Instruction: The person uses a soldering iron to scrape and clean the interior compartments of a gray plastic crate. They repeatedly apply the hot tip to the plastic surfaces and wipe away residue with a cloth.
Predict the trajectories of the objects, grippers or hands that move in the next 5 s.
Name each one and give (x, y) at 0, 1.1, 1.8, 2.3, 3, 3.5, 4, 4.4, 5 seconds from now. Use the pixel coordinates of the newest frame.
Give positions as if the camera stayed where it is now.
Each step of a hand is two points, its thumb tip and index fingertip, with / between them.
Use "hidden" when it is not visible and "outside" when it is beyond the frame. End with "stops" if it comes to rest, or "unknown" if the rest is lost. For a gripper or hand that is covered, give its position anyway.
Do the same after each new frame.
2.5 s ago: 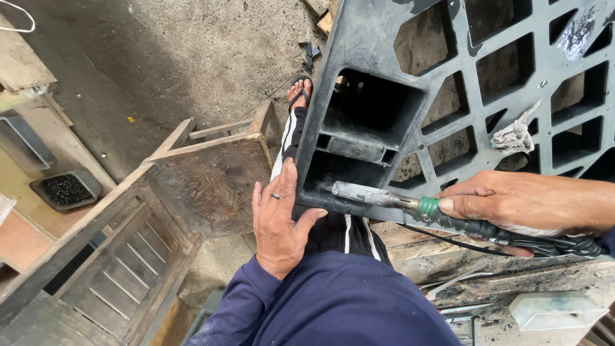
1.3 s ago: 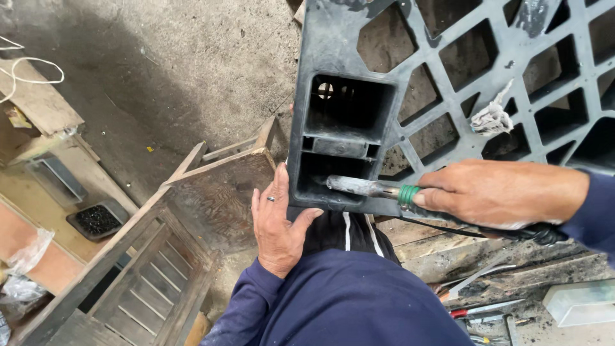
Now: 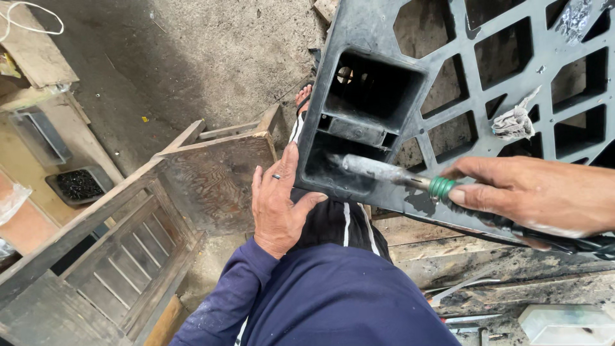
soldering iron with green taped handle: (440, 187) (420, 188) (427, 194) (411, 197) (375, 247) (359, 254) (367, 253) (357, 250) (466, 248)
left hand: (325, 196)/(290, 142) (325, 197)/(292, 142) (325, 197)/(293, 142) (322, 195)/(295, 141) (313, 113)/(311, 73) (313, 115)/(311, 79) (314, 114)/(312, 76) (316, 114)/(315, 71) (351, 159)/(366, 120)
right hand: (449, 193)/(447, 190) (434, 187)/(438, 189) (435, 190)/(430, 198) (427, 187)/(429, 211) (407, 253)/(369, 266) (389, 260)/(352, 274) (396, 257)/(362, 275) (383, 259)/(355, 274) (438, 274)/(438, 239)

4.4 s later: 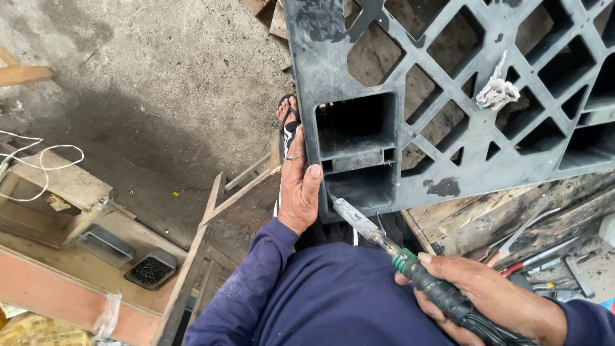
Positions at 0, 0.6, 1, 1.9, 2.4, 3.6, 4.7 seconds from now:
soldering iron with green taped handle: (404, 259) (501, 226) (529, 164) (510, 163) (514, 156) (260, 253) (250, 223)
crumpled gray-white cloth: (497, 92) (497, 92) (520, 88) (409, 176) (356, 217) hidden hidden
left hand: (318, 169)/(300, 129) (363, 196)/(361, 166) (496, 107)/(515, 94) (338, 208)/(341, 203) (368, 219)/(363, 212) (390, 226)/(402, 230) (416, 229)/(424, 224)
right hand: (430, 260)/(412, 281) (484, 260)/(472, 224) (499, 169)/(506, 155) (495, 155)/(502, 153) (491, 157)/(506, 148) (243, 245)/(264, 249) (231, 225)/(249, 229)

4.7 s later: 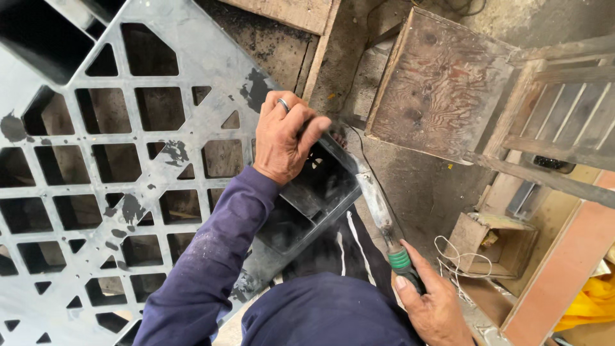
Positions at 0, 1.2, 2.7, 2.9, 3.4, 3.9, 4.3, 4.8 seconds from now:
soldering iron with green taped handle: (397, 254) (376, 246) (370, 251) (371, 253) (374, 259) (378, 256) (370, 252) (368, 266)
left hand: (324, 119)/(313, 117) (318, 125)/(326, 100) (310, 149)/(331, 126) (318, 139)/(332, 119) (324, 134)/(334, 115) (328, 137)/(337, 113) (333, 141)/(344, 120) (313, 142)/(337, 109)
right hand: (399, 281)/(406, 246) (370, 267)/(386, 231) (364, 268)/(379, 242) (365, 272)/(376, 247) (368, 277)/(386, 253) (371, 274)/(390, 246) (362, 269)/(380, 246) (373, 289)/(354, 266)

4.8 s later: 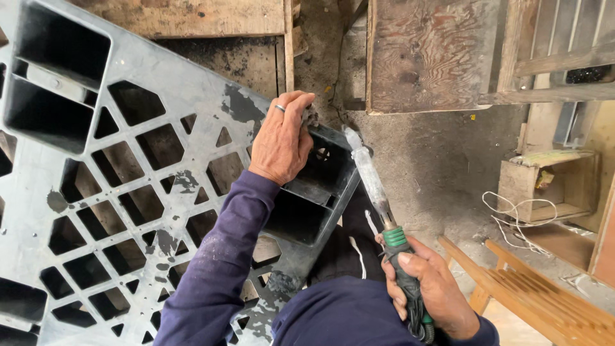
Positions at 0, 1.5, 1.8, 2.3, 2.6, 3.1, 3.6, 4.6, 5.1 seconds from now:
soldering iron with green taped handle: (393, 235) (388, 236) (378, 238) (376, 230) (378, 230) (379, 234) (380, 235) (378, 235) (386, 231)
right hand: (402, 256)/(381, 239) (395, 255)/(374, 240) (389, 253)/(364, 242) (388, 245)/(362, 238) (390, 243)/(363, 236) (392, 247)/(363, 240) (391, 245)/(364, 238) (392, 247)/(365, 238) (398, 241)/(369, 234)

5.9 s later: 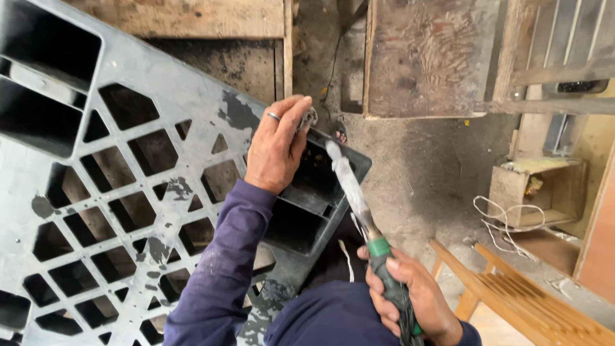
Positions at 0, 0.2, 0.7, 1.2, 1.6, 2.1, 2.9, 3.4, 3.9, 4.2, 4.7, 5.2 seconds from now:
soldering iron with green taped handle: (378, 246) (380, 248) (383, 234) (377, 235) (384, 241) (399, 238) (449, 251) (434, 274) (400, 266) (379, 269) (356, 246) (354, 249)
crumpled gray-white cloth: (307, 119) (310, 119) (303, 124) (302, 134) (302, 134) (304, 136) hidden hidden hidden hidden hidden hidden
left hand: (304, 128)/(308, 97) (305, 131)/(310, 102) (306, 138)/(303, 111) (301, 150)/(304, 128) (301, 150)/(303, 127) (307, 150)/(302, 128) (331, 131)/(325, 125) (359, 252)/(367, 241) (382, 310)/(386, 295) (374, 295)/(376, 300) (357, 256)/(354, 274) (355, 258)/(356, 272)
right hand: (393, 256)/(363, 248) (394, 263)/(364, 255) (398, 252)/(374, 249) (376, 275)/(391, 220) (388, 277)/(396, 228) (427, 250)/(383, 235) (470, 281)/(434, 240) (429, 319)/(413, 259) (402, 297)/(410, 262) (383, 305)/(388, 267) (360, 283)/(366, 247) (356, 285)/(363, 249)

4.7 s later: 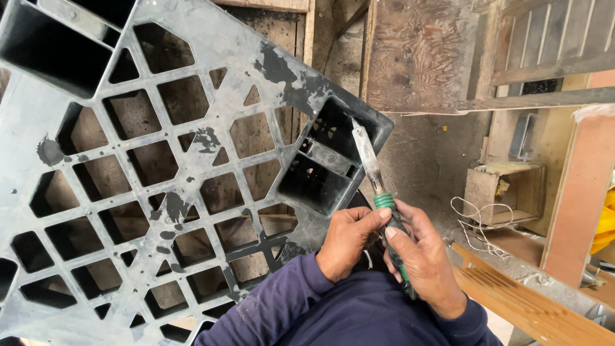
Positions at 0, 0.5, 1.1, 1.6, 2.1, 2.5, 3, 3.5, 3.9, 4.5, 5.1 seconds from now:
soldering iron with green taped handle: (383, 201) (383, 202) (381, 205) (387, 208) (391, 209) (397, 210) (390, 200) (395, 199) (388, 194) (388, 195) (404, 207)
crumpled gray-white cloth: hidden hidden (366, 242) (371, 242) (375, 244) (379, 245) (374, 237) (375, 233) (376, 230) (375, 232) hidden
left hand: (384, 210)/(380, 229) (382, 213)/(382, 228) (380, 216)/(377, 231) (384, 219)/(383, 233) (389, 220)/(388, 234) (398, 222)/(391, 241) (389, 211)/(391, 225) (397, 209)/(392, 226) (389, 204)/(390, 218) (386, 207)/(394, 215) (406, 215)/(397, 235)
right hand: (390, 233)/(391, 204) (388, 234)/(390, 204) (383, 238)/(388, 208) (390, 242)/(394, 210) (395, 243)/(399, 210) (405, 245)/(407, 208) (399, 235)/(399, 203) (412, 229)/(405, 202) (404, 221)/(398, 197) (398, 227)/(395, 199) (421, 239)/(413, 208)

